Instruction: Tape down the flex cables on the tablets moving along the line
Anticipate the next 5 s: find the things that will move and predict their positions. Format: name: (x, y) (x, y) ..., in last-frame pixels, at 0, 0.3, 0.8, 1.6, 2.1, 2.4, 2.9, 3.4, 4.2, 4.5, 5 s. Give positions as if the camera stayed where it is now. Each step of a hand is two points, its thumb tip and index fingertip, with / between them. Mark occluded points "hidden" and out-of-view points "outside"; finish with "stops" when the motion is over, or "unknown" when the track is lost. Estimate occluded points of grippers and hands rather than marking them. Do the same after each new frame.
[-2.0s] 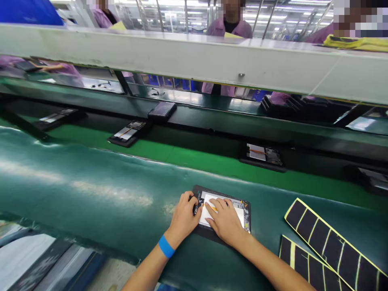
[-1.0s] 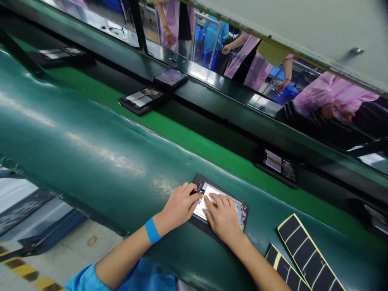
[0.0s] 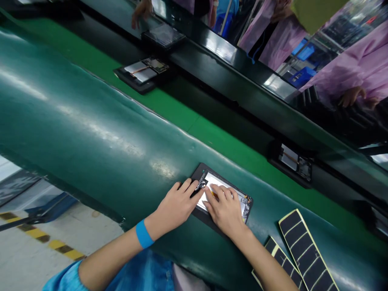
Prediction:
left hand: (195, 200)/(204, 190) (195, 200)/(204, 189) (195, 200)/(204, 190) (195, 202)/(203, 191) (195, 203)/(204, 190) (194, 204)/(204, 191) (195, 203)/(201, 192) (195, 203)/(203, 191) (194, 201)/(205, 191) (191, 192)/(201, 175) (164, 174)/(181, 158)
right hand: (205, 201)/(205, 189) (205, 202)/(204, 188) (206, 204)/(205, 190) (205, 204)/(204, 190) (205, 205)/(205, 190) (208, 204)/(205, 190) (207, 206)/(204, 192) (206, 209)/(204, 193) (211, 208)/(208, 194) (214, 201)/(211, 189) (202, 198)/(198, 195)

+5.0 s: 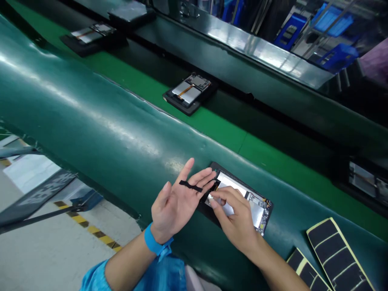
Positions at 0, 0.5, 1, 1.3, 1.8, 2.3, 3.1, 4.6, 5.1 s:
open tablet on black tray: (236, 200) (236, 200) (236, 200) (236, 200) (236, 200) (236, 200) (245, 173) (331, 157) (331, 157)
open tablet on black tray: (190, 92) (190, 92) (190, 92) (190, 92) (190, 92) (190, 92) (190, 92) hidden (294, 224)
black tape piece: (196, 188) (200, 194) (215, 187) hidden hidden hidden hidden hidden hidden
left hand: (174, 174)/(192, 156) (196, 190)/(192, 160) (187, 184)/(177, 155) (195, 197)/(206, 179) (208, 206)/(214, 191) (210, 205)/(217, 189) (200, 186)/(207, 169) unknown
right hand: (214, 200)/(209, 196) (206, 194)/(208, 203) (221, 188)/(222, 195) (219, 188)/(219, 192) (217, 186)/(219, 188) (216, 184)/(218, 187) (239, 197)/(239, 179) unknown

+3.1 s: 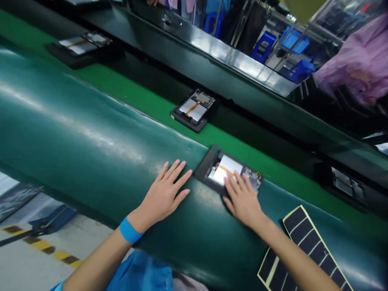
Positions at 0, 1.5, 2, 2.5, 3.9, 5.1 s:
open tablet on black tray: (229, 173) (293, 155) stops
open tablet on black tray: (195, 109) hidden (263, 209) (226, 194) stops

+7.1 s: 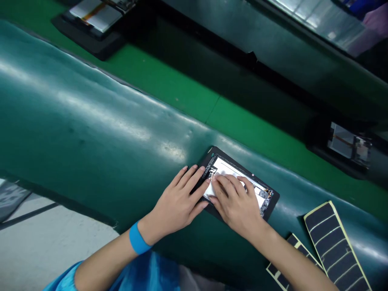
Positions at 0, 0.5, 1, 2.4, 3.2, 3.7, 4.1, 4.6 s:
left hand: (206, 200)/(211, 181) (205, 200)/(210, 180) (208, 198)/(212, 178) (204, 194)/(209, 177) (201, 194)/(210, 176) (201, 193)/(210, 177) stops
right hand: (212, 195)/(211, 178) (208, 198)/(209, 180) (222, 198)/(221, 181) (213, 196)/(211, 177) (211, 202)/(212, 179) stops

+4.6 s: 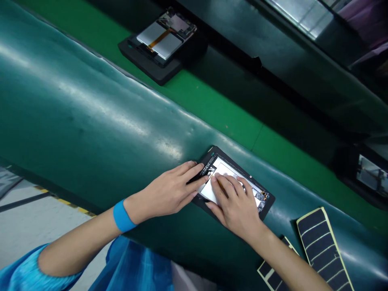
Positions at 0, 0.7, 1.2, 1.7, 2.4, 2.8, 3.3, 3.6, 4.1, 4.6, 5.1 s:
black tape piece: hidden hidden hidden hidden hidden hidden (181, 185) (189, 202) (192, 215) (194, 222) (192, 211)
left hand: (196, 190)/(209, 177) (196, 191)/(208, 177) (197, 188)/(209, 177) (197, 186)/(210, 176) (195, 187)/(205, 177) (192, 187)/(208, 173) (170, 176)/(202, 155) (179, 192)/(212, 175) (188, 206)/(226, 192) (195, 215)/(230, 209) (182, 204)/(214, 171)
right hand: (208, 200)/(210, 179) (207, 200)/(211, 179) (207, 200)/(210, 179) (208, 200)/(211, 180) (211, 199)/(213, 180) (211, 199)/(213, 179) (212, 198)/(208, 190) (202, 197)/(197, 193) (204, 202)/(197, 204) (205, 208)/(201, 208) (211, 205)/(206, 203)

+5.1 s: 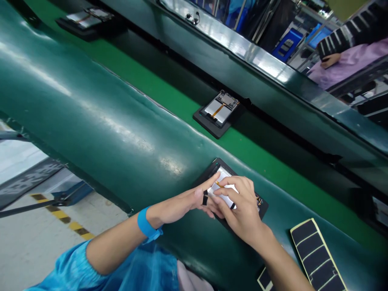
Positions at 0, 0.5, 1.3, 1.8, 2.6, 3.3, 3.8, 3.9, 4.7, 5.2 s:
black tape piece: (205, 198) (207, 197) (206, 198) (207, 199) (208, 200) (213, 188) (218, 188) hidden hidden hidden
left hand: (201, 188)/(219, 173) (198, 195)/(219, 172) (199, 195)/(219, 172) (205, 203)/(220, 174) (200, 195)/(222, 173) (214, 191)/(217, 195) (219, 191)/(222, 192) (212, 186)/(217, 178) (204, 194)/(214, 184) (209, 196)/(215, 181)
right hand: (218, 195)/(214, 194) (210, 193)/(209, 195) (209, 193)/(210, 194) (211, 195)/(211, 200) (214, 195)/(215, 191) (220, 192)/(220, 191) (222, 187)/(221, 190) (229, 178)/(228, 183) (216, 178)/(215, 179) (227, 173)/(227, 165)

